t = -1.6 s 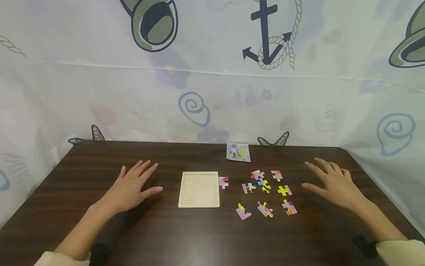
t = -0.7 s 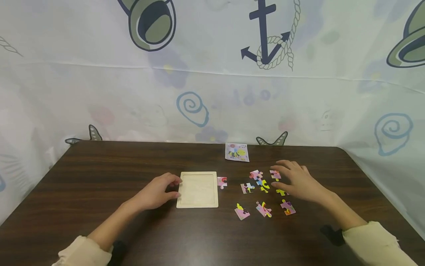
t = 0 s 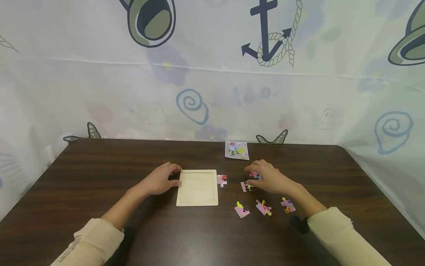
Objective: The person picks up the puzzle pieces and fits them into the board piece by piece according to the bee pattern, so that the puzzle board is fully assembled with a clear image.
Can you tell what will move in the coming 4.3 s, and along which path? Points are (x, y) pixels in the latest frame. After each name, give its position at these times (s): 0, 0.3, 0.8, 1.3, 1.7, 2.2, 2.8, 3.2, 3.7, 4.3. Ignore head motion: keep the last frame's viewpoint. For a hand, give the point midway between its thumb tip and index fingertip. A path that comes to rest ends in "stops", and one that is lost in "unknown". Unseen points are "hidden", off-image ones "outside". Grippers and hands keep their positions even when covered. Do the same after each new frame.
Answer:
pink corner puzzle piece with red patch: (222, 180) (222, 180) (222, 180) (222, 179) (222, 179) (222, 180) (223, 183) (223, 184) (224, 182) (204, 181)
right hand: (240, 177) (230, 179) (220, 180) (219, 180) (218, 181) (220, 181) (221, 184) (221, 185) (221, 183) (202, 182)

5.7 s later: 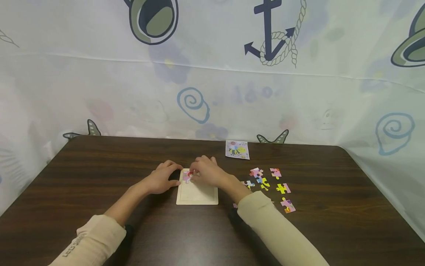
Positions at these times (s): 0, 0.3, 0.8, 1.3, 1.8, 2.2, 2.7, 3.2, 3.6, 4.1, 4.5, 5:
pink edge puzzle piece with pale blue patch: (256, 173) (256, 173) (256, 173) (256, 173) (256, 173) (256, 173) (256, 173) (256, 173) (256, 171) (256, 171) (255, 170) (242, 167)
right hand: (185, 178) (185, 177) (189, 175) (202, 178) (228, 172) (246, 168) (254, 171) (254, 171) (254, 171) (254, 172) (253, 170) (241, 168)

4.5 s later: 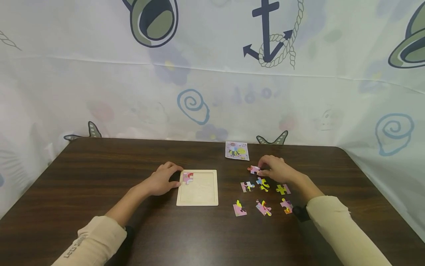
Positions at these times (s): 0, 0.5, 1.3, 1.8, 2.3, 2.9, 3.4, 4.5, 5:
pink edge puzzle piece with pale blue patch: (254, 170) (242, 167) (210, 172) (198, 175) stops
right hand: (253, 171) (240, 168) (210, 174) (198, 177) (196, 179) (196, 178) (195, 178) (214, 171) (238, 164)

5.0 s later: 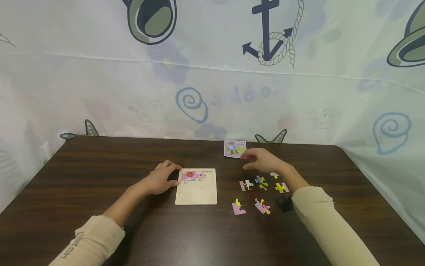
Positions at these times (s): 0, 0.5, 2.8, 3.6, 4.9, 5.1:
pink corner puzzle piece with yellow tab: (274, 174) (274, 174) (275, 173) (275, 172) (252, 167) (246, 168)
right hand: (237, 163) (262, 165) (271, 174) (272, 174) (250, 169) (244, 169)

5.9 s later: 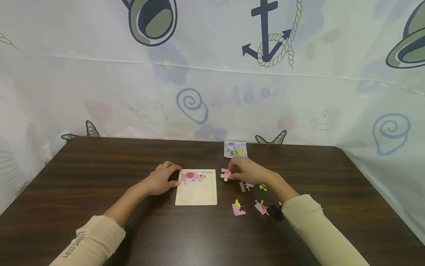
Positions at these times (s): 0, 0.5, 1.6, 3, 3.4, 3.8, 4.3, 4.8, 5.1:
pink corner puzzle piece with yellow tab: (226, 174) (214, 177) (208, 176) stops
right hand: (224, 175) (212, 178) (205, 177) (207, 175) (214, 173) (223, 174) (239, 180) (243, 185) (243, 186)

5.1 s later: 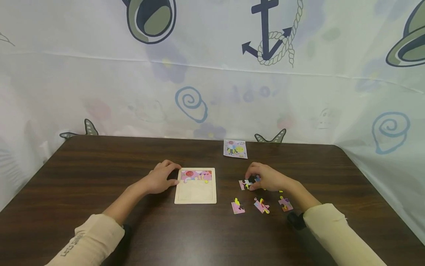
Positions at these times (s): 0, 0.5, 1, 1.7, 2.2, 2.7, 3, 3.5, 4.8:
pink edge puzzle piece with bee tail and white wing: (246, 185) (245, 185) (246, 184) (246, 183) (243, 181) (232, 179) (221, 180) (204, 181) (185, 183)
right hand: (242, 185) (242, 185) (242, 185) (244, 184) (240, 182) (229, 180) (219, 181) (202, 181) (183, 185)

